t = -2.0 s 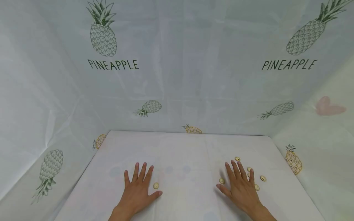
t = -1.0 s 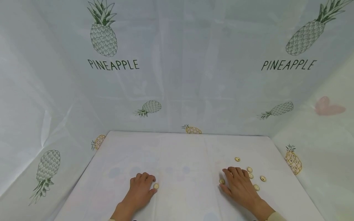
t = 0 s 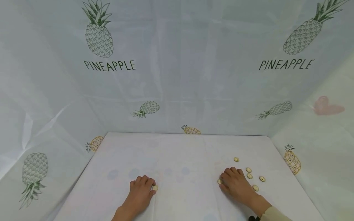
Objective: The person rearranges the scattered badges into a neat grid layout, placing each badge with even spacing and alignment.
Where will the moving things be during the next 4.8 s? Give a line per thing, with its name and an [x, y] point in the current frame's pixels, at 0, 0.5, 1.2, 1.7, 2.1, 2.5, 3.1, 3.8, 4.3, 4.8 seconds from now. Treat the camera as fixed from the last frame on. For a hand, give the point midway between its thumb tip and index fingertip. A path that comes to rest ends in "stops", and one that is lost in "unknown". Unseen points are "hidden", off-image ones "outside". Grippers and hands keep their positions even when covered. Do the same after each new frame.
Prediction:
small round gold badge: [220, 182] [217, 178] [202, 155] stops
small round gold badge: hidden hidden hidden hidden [233, 175] [233, 175] [230, 173] [229, 173] [225, 171] [203, 154]
right hand: [222, 186] [221, 180] [206, 158] [206, 158] [220, 153] [242, 164] [235, 176] [233, 176] [229, 174] [207, 157]

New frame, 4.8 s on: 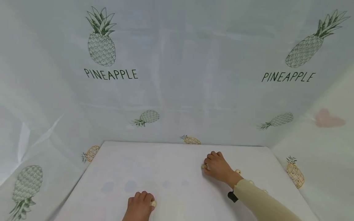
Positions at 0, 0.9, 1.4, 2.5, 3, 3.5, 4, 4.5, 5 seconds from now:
small round gold badge: [204, 166] [192, 167] stops
right hand: [208, 169] [195, 170] [193, 170] [221, 167] [247, 192] [245, 196] [243, 195] stops

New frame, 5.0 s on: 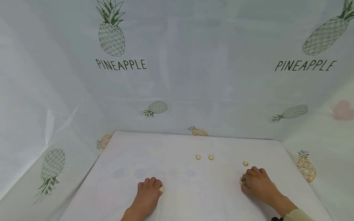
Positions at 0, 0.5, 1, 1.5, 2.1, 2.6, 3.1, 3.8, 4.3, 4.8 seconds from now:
small round gold badge: [242, 182] [217, 163] [191, 156] [185, 156] stops
right hand: [246, 185] [220, 166] [194, 158] [187, 158] [187, 158] [186, 159] [190, 156] [252, 161] [252, 165] [249, 166]

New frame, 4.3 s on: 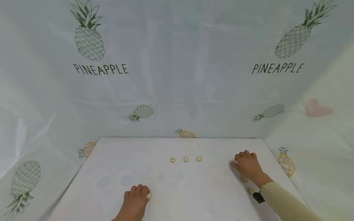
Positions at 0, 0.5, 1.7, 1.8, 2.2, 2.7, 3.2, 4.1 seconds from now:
small round gold badge: [232, 162] [231, 164] [224, 163] [219, 164] [201, 169] stops
right hand: [238, 165] [235, 166] [227, 167] [222, 167] [205, 172] [203, 173] [203, 173] [206, 171]

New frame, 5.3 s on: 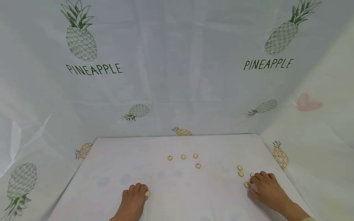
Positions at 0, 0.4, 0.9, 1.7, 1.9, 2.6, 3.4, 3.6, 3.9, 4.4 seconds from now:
small round gold badge: [247, 185] [245, 185] [243, 184] [231, 177] [220, 172] [196, 165] [183, 165] stops
right hand: [253, 189] [249, 190] [248, 189] [236, 181] [224, 175] [201, 166] [186, 167] [186, 167] [186, 168] [209, 164]

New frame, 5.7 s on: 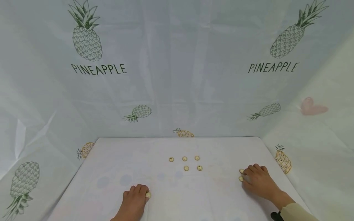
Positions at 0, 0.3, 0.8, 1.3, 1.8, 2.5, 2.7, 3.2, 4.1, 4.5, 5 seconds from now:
small round gold badge: [241, 179] [240, 179] [239, 178] [222, 172] [200, 166] [178, 168] [174, 168] stops
right hand: [246, 181] [245, 181] [243, 181] [227, 175] [204, 169] [181, 171] [177, 170] [175, 171] [174, 171] [176, 168] [200, 165]

